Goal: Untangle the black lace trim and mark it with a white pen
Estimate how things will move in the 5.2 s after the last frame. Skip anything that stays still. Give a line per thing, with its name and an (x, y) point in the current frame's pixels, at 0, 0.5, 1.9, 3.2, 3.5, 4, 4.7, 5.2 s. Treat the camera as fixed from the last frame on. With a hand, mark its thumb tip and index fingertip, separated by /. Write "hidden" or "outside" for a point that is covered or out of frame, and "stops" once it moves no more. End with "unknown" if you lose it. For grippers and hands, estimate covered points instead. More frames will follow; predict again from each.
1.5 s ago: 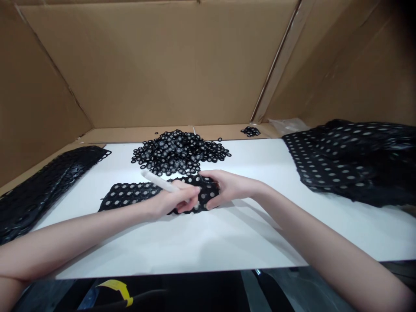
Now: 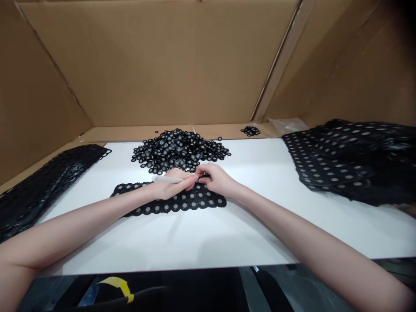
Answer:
white pen: (176, 180) (165, 180) (175, 187) (173, 195) (170, 194) (164, 199) (174, 202) (160, 171)
left hand: (197, 176)/(185, 191) (192, 175)/(182, 193) (198, 183)/(186, 199) (199, 191)/(185, 208) (199, 191)/(187, 207) (197, 194)/(184, 213) (203, 201)/(188, 218) (188, 167)/(182, 188)
right hand: (201, 180)/(199, 180) (200, 188)/(201, 177) (201, 188)/(199, 178) (203, 199)/(200, 179) (203, 207)/(201, 178) (206, 205)/(201, 179) (206, 207)/(199, 181) (207, 200)/(204, 181)

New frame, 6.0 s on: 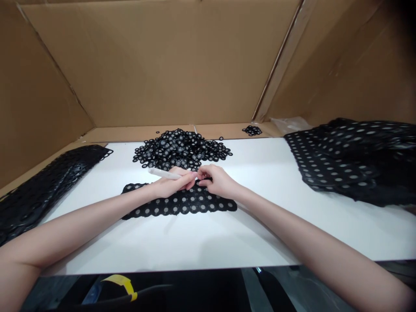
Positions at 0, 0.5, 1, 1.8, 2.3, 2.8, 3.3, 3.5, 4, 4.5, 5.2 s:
white pen: (172, 176) (172, 177) (168, 183) (174, 188) (164, 198) (168, 197) (171, 199) (173, 202) (169, 206) (166, 202) (172, 204)
left hand: (196, 173)/(186, 191) (195, 175)/(185, 192) (196, 181)/(186, 199) (200, 187)/(187, 204) (195, 188)/(189, 205) (200, 193)/(188, 212) (202, 196)/(188, 215) (202, 200)/(188, 219) (199, 198)/(193, 214) (201, 200)/(189, 220) (205, 207)/(188, 225)
right hand: (201, 183)/(201, 181) (199, 188)/(200, 181) (201, 192)/(203, 187) (202, 193)/(203, 188) (203, 206)/(203, 189) (204, 208)/(205, 191) (204, 208)/(206, 192) (204, 207)/(206, 191) (205, 214)/(200, 184) (208, 213)/(197, 187) (208, 216)/(201, 193)

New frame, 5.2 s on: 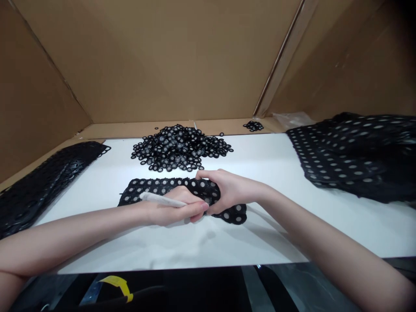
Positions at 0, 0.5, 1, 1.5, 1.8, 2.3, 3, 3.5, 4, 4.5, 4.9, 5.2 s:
white pen: (172, 203) (168, 183) (172, 170) (173, 173) (175, 177) (176, 178) (170, 180) (175, 182) (176, 184) (168, 188) (173, 192) (172, 192)
black perforated lace strip: (183, 195) (185, 196) (188, 194) (189, 195) (190, 195) stops
left hand: (206, 205)/(189, 224) (200, 190)/(188, 215) (197, 165)/(196, 178) (199, 169)/(193, 186) (201, 174)/(190, 189) (201, 177)/(189, 191) (200, 179)/(188, 195) (203, 181)/(188, 196) (203, 185)/(190, 199) (203, 189)/(189, 206) (205, 191)/(190, 209) (206, 194)/(188, 211)
right hand: (208, 214)/(201, 190) (211, 213)/(201, 187) (203, 180)/(205, 179) (204, 180)/(207, 180) (204, 181)/(207, 181) (203, 179)/(207, 181) (206, 188)/(207, 184) (206, 188)/(208, 184) (205, 200)/(206, 184) (207, 204)/(205, 185) (207, 203)/(203, 185) (207, 204)/(200, 184)

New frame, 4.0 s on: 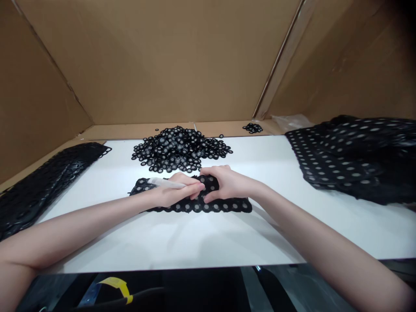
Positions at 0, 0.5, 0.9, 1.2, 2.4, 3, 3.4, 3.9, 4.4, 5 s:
white pen: (176, 185) (168, 188) (173, 192) (172, 192) (169, 199) (172, 201) (171, 187) (167, 170) (170, 174) (170, 174)
left hand: (202, 185)/(189, 200) (202, 190)/(188, 206) (204, 192)/(189, 209) (205, 194)/(187, 211) (205, 202)/(190, 220) (207, 207)/(189, 222) (206, 204)/(185, 219) (193, 166)/(191, 181) (196, 172)/(185, 185) (197, 175)/(185, 189)
right hand: (204, 201)/(206, 185) (206, 205)/(204, 185) (206, 204)/(202, 185) (206, 204)/(199, 185) (209, 213)/(193, 178) (209, 214)/(195, 187) (208, 212)/(193, 181) (200, 179)/(200, 178) stops

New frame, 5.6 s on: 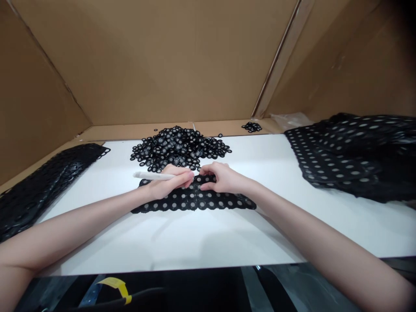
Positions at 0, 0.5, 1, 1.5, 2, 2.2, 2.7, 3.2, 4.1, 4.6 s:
white pen: (163, 177) (168, 183) (166, 181) (167, 183) (171, 185) (170, 186) (164, 189) (166, 193) (166, 205) (166, 196)
left hand: (193, 174)/(184, 189) (196, 180)/(184, 194) (196, 181)/(185, 196) (196, 180)/(184, 195) (198, 187)/(185, 200) (197, 184)/(187, 198) (197, 189)/(187, 205) (198, 191)/(187, 207) (198, 197)/(188, 211) (201, 197)/(187, 214)
right hand: (201, 187)/(202, 181) (203, 188)/(199, 182) (204, 187)/(200, 183) (204, 187)/(199, 183) (204, 187)/(201, 184) (200, 195)/(201, 184) (202, 202)/(200, 181) (202, 202)/(199, 182) (204, 211)/(194, 181) (205, 210)/(193, 183)

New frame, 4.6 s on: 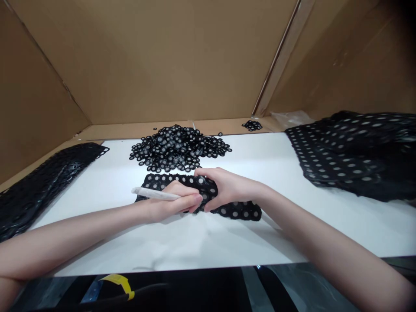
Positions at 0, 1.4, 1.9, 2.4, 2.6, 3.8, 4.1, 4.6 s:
white pen: (166, 196) (168, 173) (172, 175) (164, 171) (166, 179) (172, 186) (170, 190) (163, 188)
left hand: (201, 197)/(187, 214) (195, 171)/(185, 184) (198, 173)/(185, 187) (194, 171)/(183, 187) (194, 176)/(184, 191) (199, 188)/(183, 199) (198, 188)/(183, 199) (196, 188)/(183, 204)
right hand: (205, 210)/(193, 183) (200, 176)/(199, 177) (202, 177)/(200, 179) (199, 188)/(199, 178) (199, 188)/(201, 181) (201, 186)/(203, 181) (199, 194)/(203, 183) (201, 200)/(202, 182)

